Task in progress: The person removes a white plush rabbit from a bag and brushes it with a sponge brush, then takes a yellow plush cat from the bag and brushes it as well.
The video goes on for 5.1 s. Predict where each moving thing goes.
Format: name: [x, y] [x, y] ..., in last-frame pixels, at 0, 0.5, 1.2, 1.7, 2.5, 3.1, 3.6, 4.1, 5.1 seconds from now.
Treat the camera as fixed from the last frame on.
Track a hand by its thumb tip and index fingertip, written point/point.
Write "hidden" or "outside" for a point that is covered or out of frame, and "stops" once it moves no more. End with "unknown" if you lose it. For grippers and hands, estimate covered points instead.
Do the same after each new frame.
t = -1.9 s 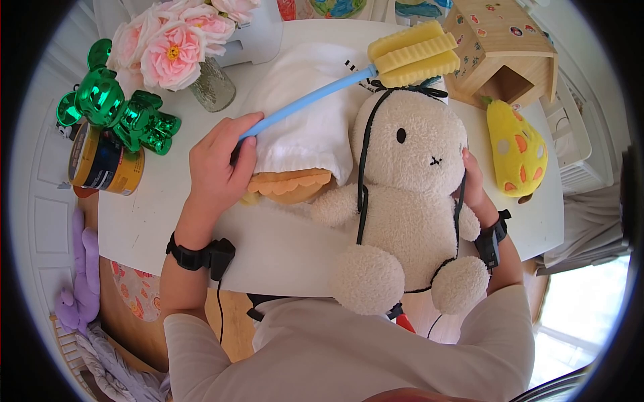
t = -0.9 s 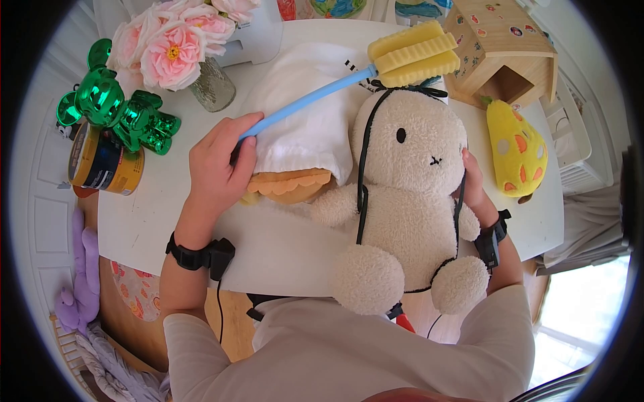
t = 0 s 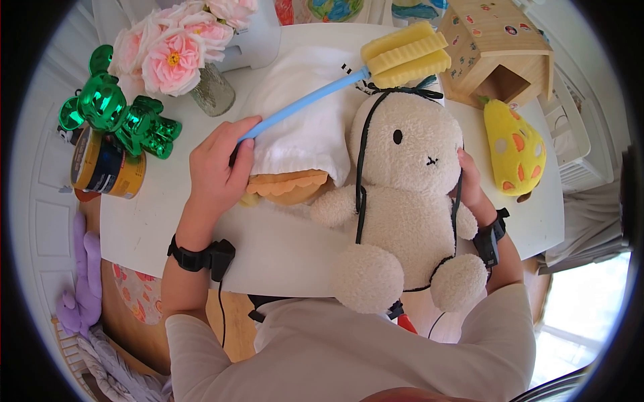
yellow sponge brush with blue handle: [358, 76] [373, 120] [360, 100] [361, 103] [370, 146] [371, 162] [370, 163] [370, 155] [368, 140]
left hand: [247, 140]/[256, 121] [244, 151]/[257, 132] [245, 147]/[256, 128] [254, 150]/[257, 141] [258, 161]/[260, 158] [262, 166]/[263, 161] [263, 169]/[259, 164] [263, 170]/[259, 161] [252, 165]/[255, 159]
right hand: [459, 147]/[428, 128] [456, 150]/[429, 125] [456, 151]/[431, 125] [454, 152]/[431, 128] [455, 148]/[430, 129] [450, 159]/[430, 129] [450, 150]/[430, 128] [449, 159]/[431, 128] [452, 152]/[431, 130]

